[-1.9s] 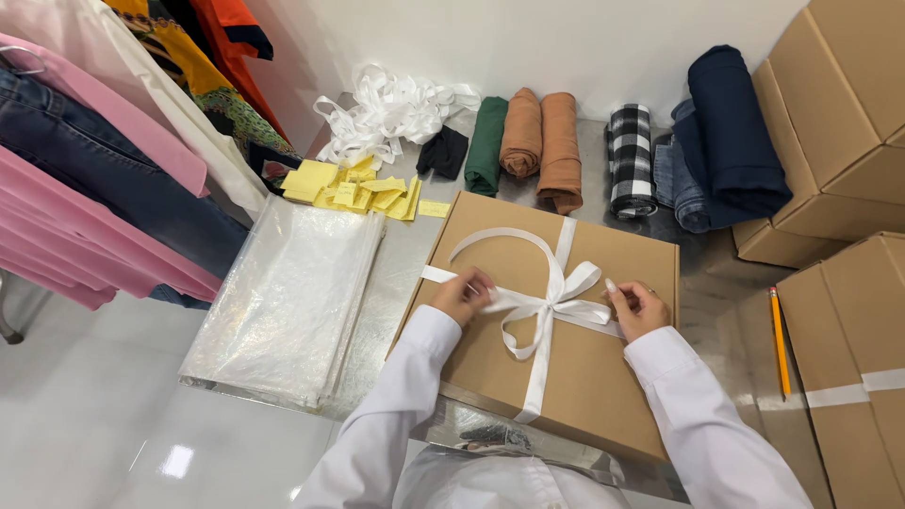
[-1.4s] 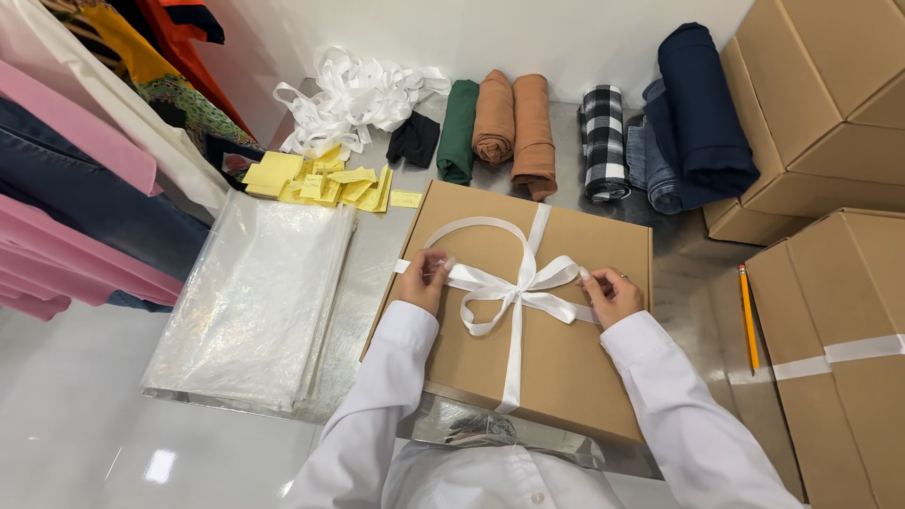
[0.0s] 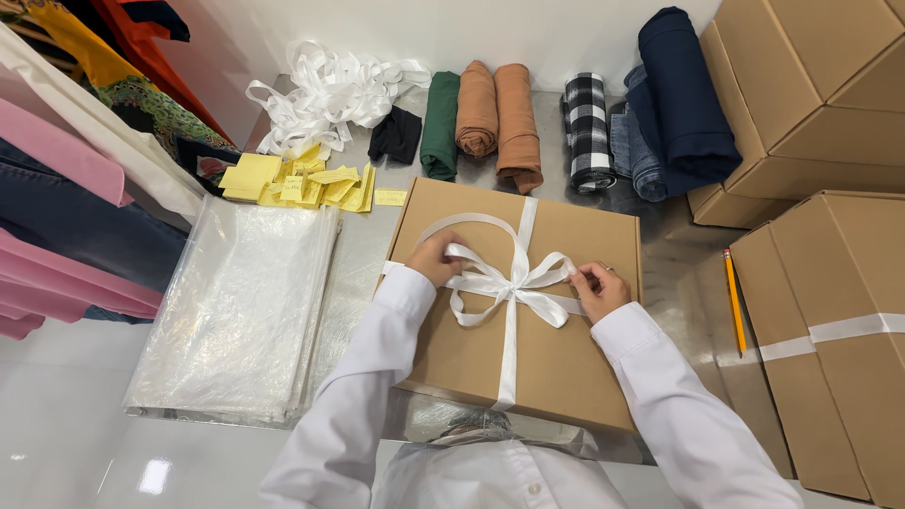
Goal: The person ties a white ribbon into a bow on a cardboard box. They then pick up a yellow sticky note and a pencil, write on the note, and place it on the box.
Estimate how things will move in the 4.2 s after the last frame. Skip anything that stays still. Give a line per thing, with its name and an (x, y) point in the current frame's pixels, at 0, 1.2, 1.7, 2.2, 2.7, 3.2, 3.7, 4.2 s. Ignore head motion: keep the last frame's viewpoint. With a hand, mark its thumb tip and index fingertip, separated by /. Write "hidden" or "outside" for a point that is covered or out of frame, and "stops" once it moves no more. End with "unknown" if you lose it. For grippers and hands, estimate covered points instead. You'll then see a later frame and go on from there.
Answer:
flat brown cardboard box: (512, 298) (512, 298) (512, 298) (512, 298) (512, 298) (518, 296) (520, 297) (523, 282)
left hand: (462, 265)/(467, 249) (514, 266)/(516, 251) (493, 256)/(482, 255) (460, 237)/(455, 241) (431, 237)/(424, 239) (400, 240)/(389, 254) (395, 254)/(390, 262) (396, 256)/(386, 274)
right hand: (569, 270)/(571, 278) (525, 291)/(523, 279) (519, 289)/(522, 283) (531, 277)/(527, 273) (544, 259)/(545, 251) (559, 274)/(557, 264) (593, 278)/(597, 258) (607, 273)/(608, 262)

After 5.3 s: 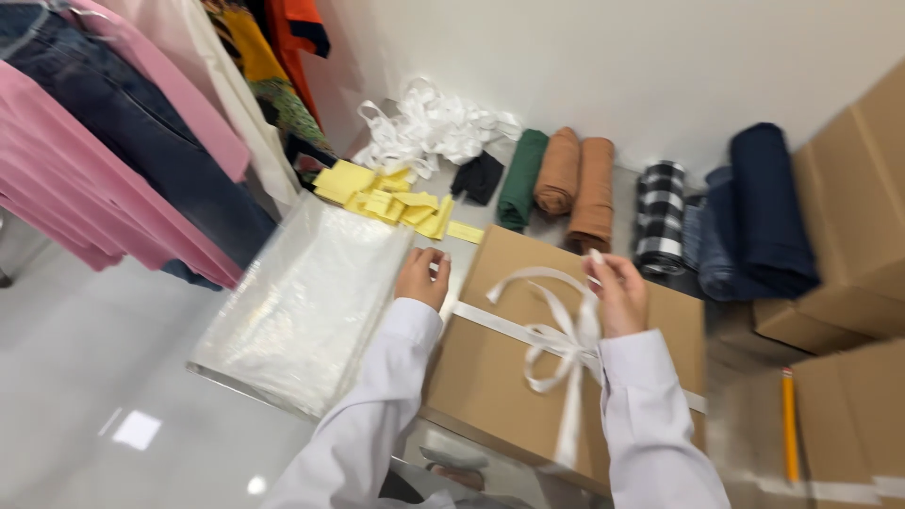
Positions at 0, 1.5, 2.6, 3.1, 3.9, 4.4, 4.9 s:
left hand: (448, 261)/(443, 262) (365, 214)/(364, 211) (373, 215)/(379, 193) (360, 209)/(349, 198) (360, 208)/(353, 186) (338, 199)/(336, 183) (322, 188)/(335, 180)
right hand: (593, 259)/(595, 256) (387, 184)/(387, 175) (379, 206)/(380, 186) (380, 211)/(377, 201) (372, 216)/(370, 198) (379, 196)/(385, 182) (357, 199)/(354, 203)

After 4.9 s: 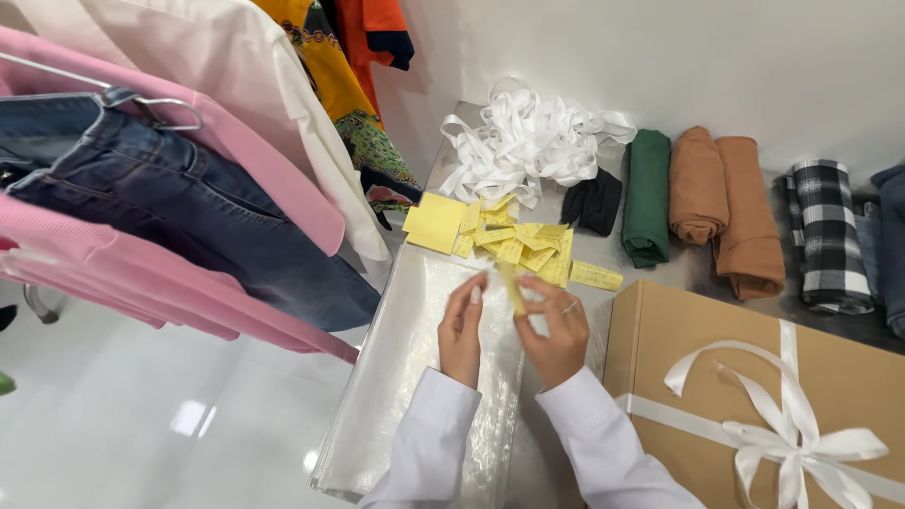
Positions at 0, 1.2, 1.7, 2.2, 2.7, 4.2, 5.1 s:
yellow sticky note: (511, 287) (838, 493) outside (811, 410) (720, 460) (806, 416) (834, 400)
yellow-orange pencil: hidden outside outside outside outside outside (873, 449)
left hand: (477, 293)/(485, 277) (842, 448)/(835, 445) outside (831, 374)/(805, 367) (737, 424)/(712, 419) (787, 410)/(782, 409) (838, 425)/(826, 406)
right hand: (517, 299)/(521, 310) outside outside outside (753, 455)/(795, 447) (829, 421)/(862, 433) (842, 405)/(873, 401)

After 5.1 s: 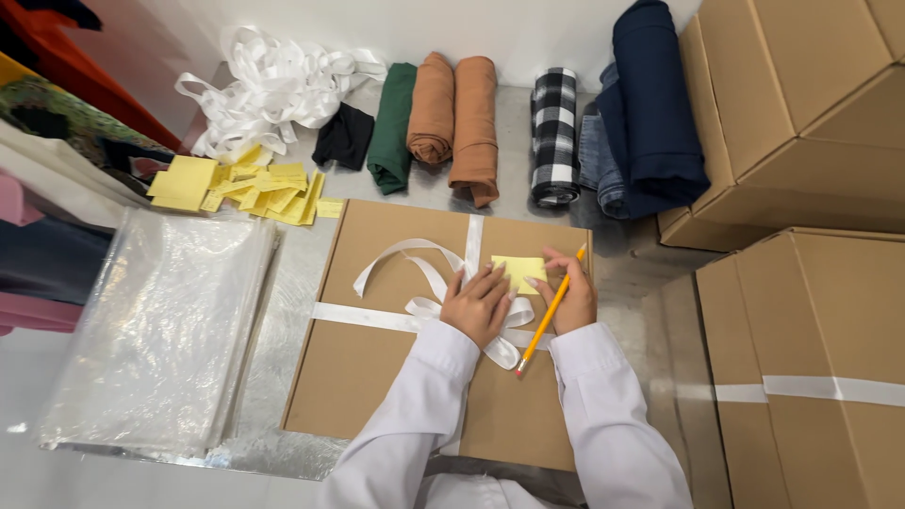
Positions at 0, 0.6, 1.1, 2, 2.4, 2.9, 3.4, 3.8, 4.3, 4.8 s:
yellow-orange pencil: (552, 310) (548, 308) (567, 318) (605, 308) (599, 294) (660, 290) (620, 233) (578, 234) (585, 241) (580, 245)
right hand: (532, 279)/(547, 269) (557, 264)/(553, 264) (569, 258)/(554, 265) (586, 234)/(556, 234) (579, 227)/(556, 222) (643, 234)/(595, 217) (569, 201)/(557, 226) (543, 222)/(562, 238) (515, 238)/(530, 250) (510, 241)/(524, 256)

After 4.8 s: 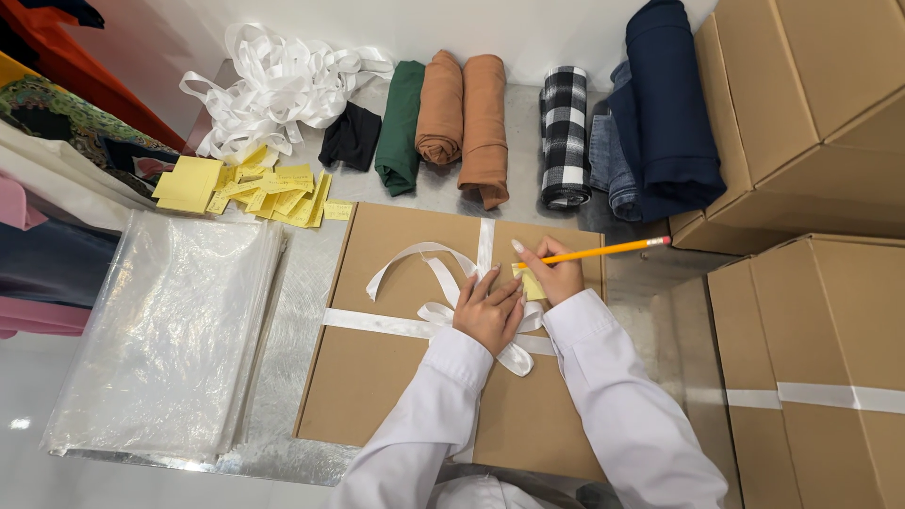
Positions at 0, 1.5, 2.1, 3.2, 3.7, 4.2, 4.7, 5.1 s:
yellow-orange pencil: (593, 253) (589, 260) (591, 259) (591, 258) (591, 257) (604, 271) (637, 253) (610, 258)
right hand: (521, 248)/(535, 263) (524, 251)/(536, 267) (526, 252)/(537, 266) (527, 253)/(538, 266) (529, 252)/(541, 266) (541, 249)/(550, 267) (582, 227)/(602, 245) (539, 251)/(552, 265)

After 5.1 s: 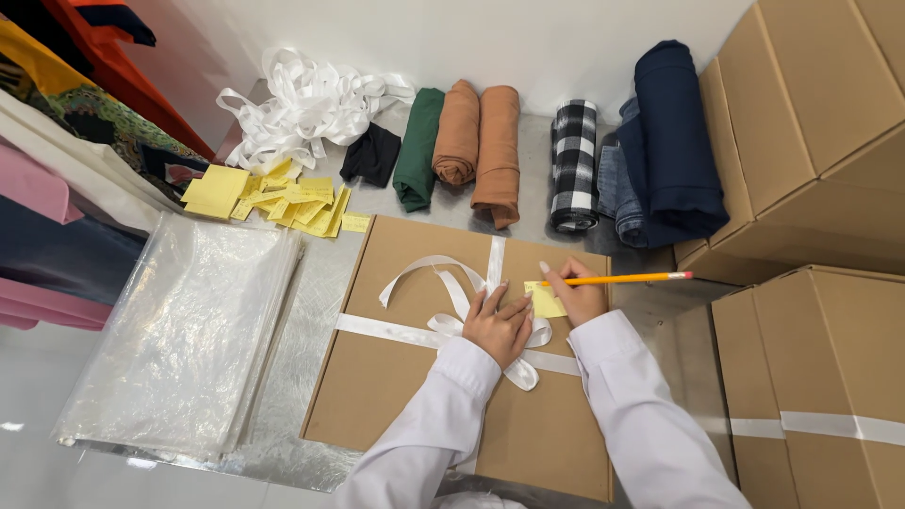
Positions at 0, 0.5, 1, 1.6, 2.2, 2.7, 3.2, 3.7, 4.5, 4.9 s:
yellow-orange pencil: (614, 279) (631, 280) (607, 280) (605, 281) (610, 280) (609, 281) (632, 279) (633, 276) (639, 274) (628, 290)
left hand: (530, 313)/(531, 309) (530, 313)/(531, 308) (530, 314)/(531, 309) (530, 314)/(530, 309) (530, 314)/(531, 309) (530, 314)/(531, 308) (530, 314)/(530, 308) (551, 336)/(553, 318) stops
right hand: (545, 269)/(558, 283) (558, 265)/(568, 281) (543, 270)/(554, 286) (543, 272)/(553, 288) (548, 273)/(557, 286) (549, 272)/(558, 287) (565, 265)/(573, 279) (562, 257)/(572, 272) (566, 262)/(574, 269) (560, 267)/(569, 279)

